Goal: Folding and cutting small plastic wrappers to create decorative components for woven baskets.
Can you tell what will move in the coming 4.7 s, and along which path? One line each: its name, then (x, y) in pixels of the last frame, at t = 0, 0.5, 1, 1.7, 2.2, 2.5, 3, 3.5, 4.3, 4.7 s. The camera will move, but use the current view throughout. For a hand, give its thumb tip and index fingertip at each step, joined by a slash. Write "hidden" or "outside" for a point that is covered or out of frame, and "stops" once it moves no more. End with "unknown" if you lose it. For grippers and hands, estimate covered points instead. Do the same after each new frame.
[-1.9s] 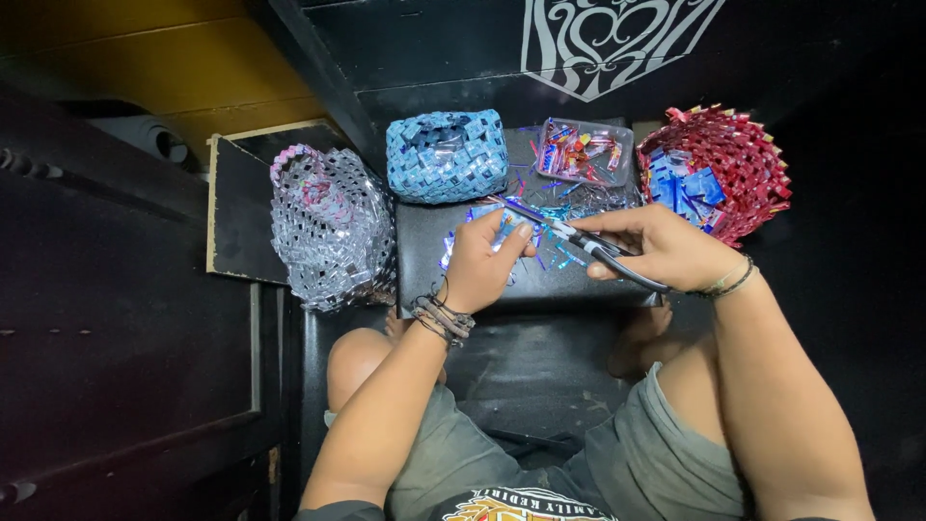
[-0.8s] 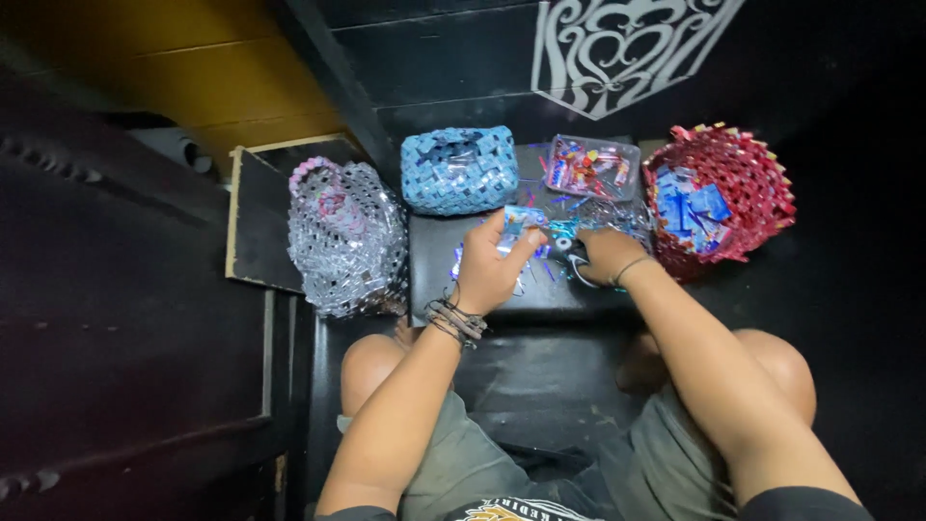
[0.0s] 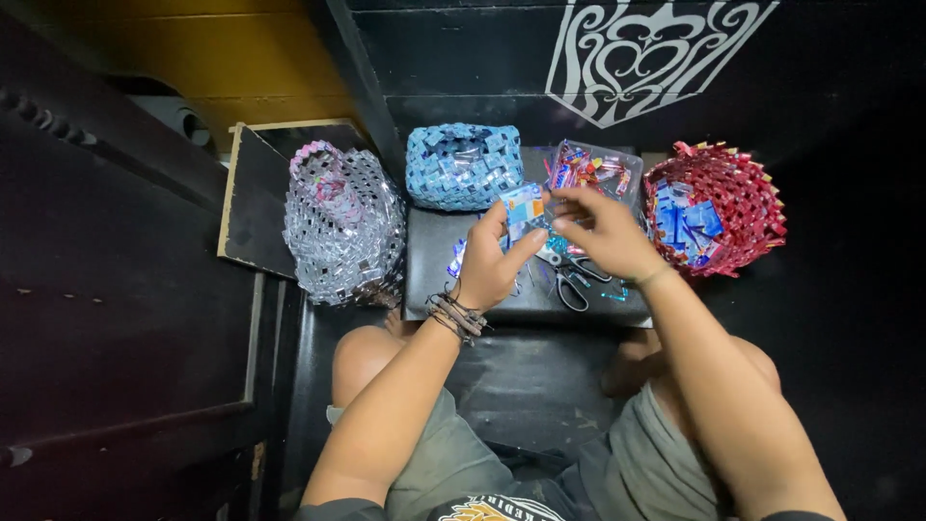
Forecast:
blue and silver plastic wrapper: (525, 210) (558, 215) (573, 210) (544, 230) (549, 225) (549, 220) (553, 226) (541, 221) (545, 257) (544, 249)
left hand: (546, 233)/(543, 203) (586, 281)/(574, 202) (572, 248)/(579, 224) (521, 223)/(535, 209) (526, 221)/(538, 211) (537, 225)/(547, 226) (538, 233)/(548, 251) (531, 211)/(541, 201) (526, 246)/(532, 263) (530, 229)/(544, 242)
right hand: (557, 226)/(553, 192) (585, 222)/(577, 195) (599, 203)/(589, 214) (555, 251)/(560, 248) (544, 241)/(571, 214) (560, 220)/(572, 190) (561, 223)/(558, 208) (552, 225)/(543, 227) (558, 264)/(550, 244) (560, 250)/(566, 268)

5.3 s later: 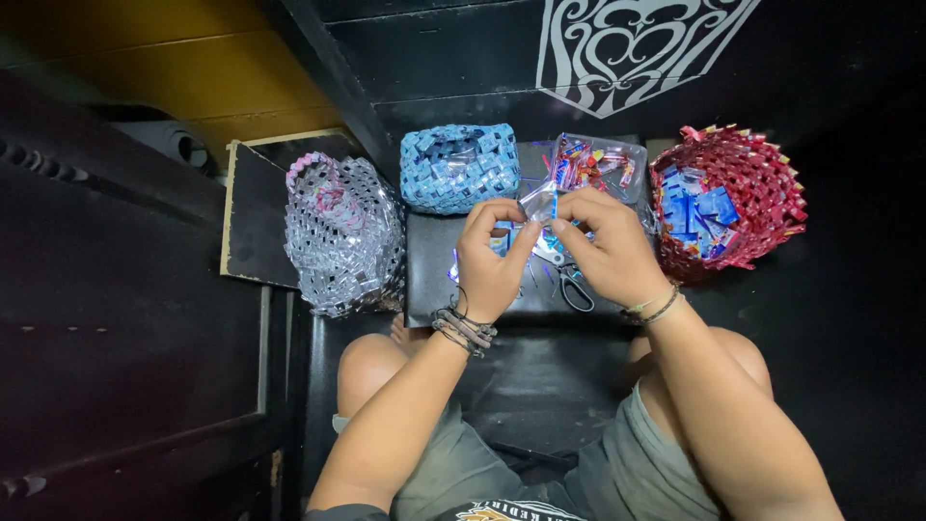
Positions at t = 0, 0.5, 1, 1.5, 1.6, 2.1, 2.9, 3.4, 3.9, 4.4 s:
blue and silver plastic wrapper: (540, 203) (540, 197) (535, 203) (537, 207) (538, 209) (538, 206) (539, 220) (542, 219) (546, 227) (540, 217)
left hand: (536, 221)/(524, 223) (521, 216)/(522, 221) (533, 215)/(520, 219) (527, 215)/(533, 224) (529, 217)/(533, 226) (536, 225)/(531, 222) (529, 226)/(530, 227) (546, 237)/(537, 239) (551, 242)/(545, 247) (533, 229)/(532, 239)
right hand: (557, 222)/(550, 231) (549, 218)/(551, 219) (545, 224)/(544, 227) (545, 221)/(557, 228) (552, 219)/(552, 223) (553, 222)/(548, 225) (563, 235)/(559, 237) (562, 223)/(553, 232) (561, 239)/(562, 243) (543, 237)/(548, 232)

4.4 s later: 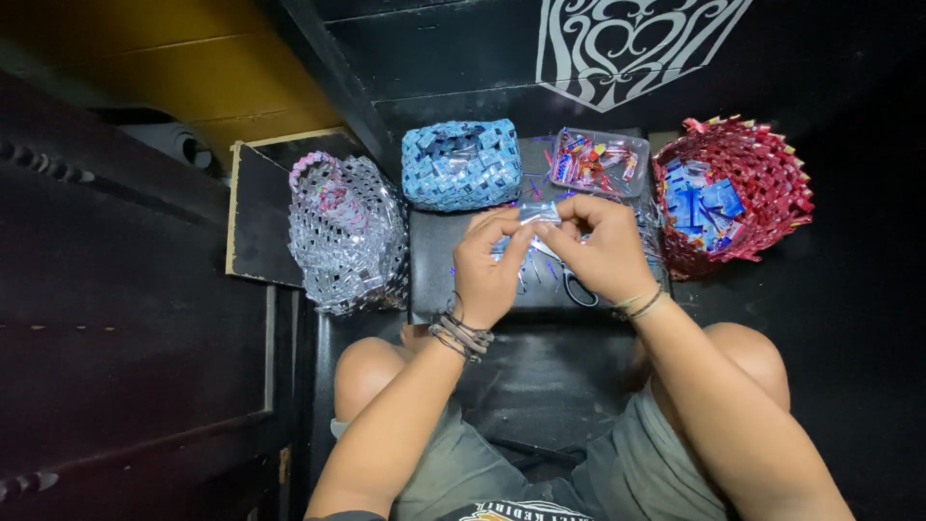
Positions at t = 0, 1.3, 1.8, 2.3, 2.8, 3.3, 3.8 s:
blue and silver plastic wrapper: (538, 213) (532, 207) (526, 220) (527, 218) (533, 221) (524, 227) (528, 214)
left hand: (531, 226)/(531, 235) (523, 221)/(524, 226) (522, 225)/(527, 225) (539, 222)/(525, 246) (541, 228)/(520, 251) (530, 231)/(513, 261) (516, 223)/(517, 254)
right hand: (542, 233)/(547, 228) (546, 218)/(540, 223) (536, 238)/(543, 235) (542, 224)/(552, 240) (543, 237)/(553, 241) (576, 237)/(555, 230) (555, 223)/(544, 239)

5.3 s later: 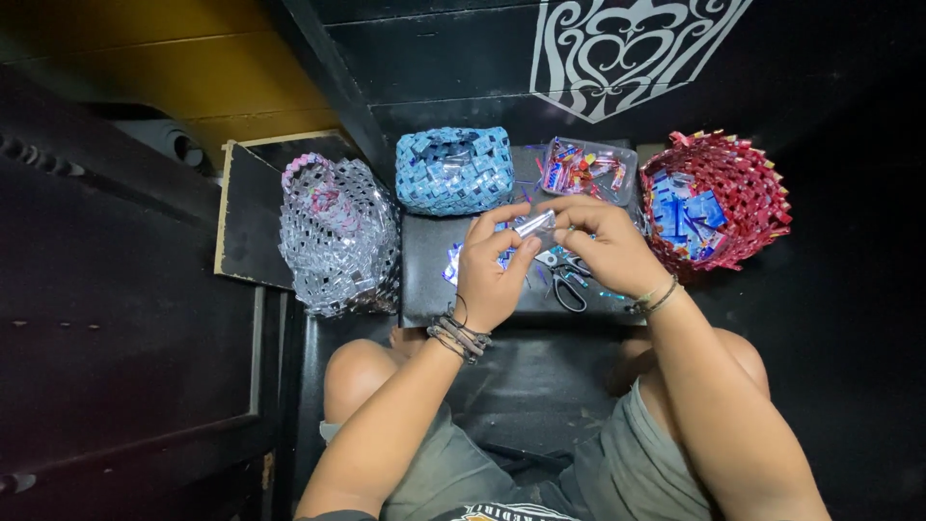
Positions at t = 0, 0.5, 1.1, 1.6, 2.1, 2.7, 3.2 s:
left hand: (537, 236)/(526, 262) (538, 238)/(532, 262) (539, 245)/(538, 236) (531, 227)/(532, 236) (526, 224)/(530, 226) (540, 236)/(544, 230) (521, 235)/(532, 226)
right hand: (558, 237)/(558, 244) (563, 226)/(556, 243) (545, 268)/(558, 270) (542, 242)/(546, 237) (557, 220)/(558, 184) (548, 245)/(540, 218) (559, 233)/(541, 211)

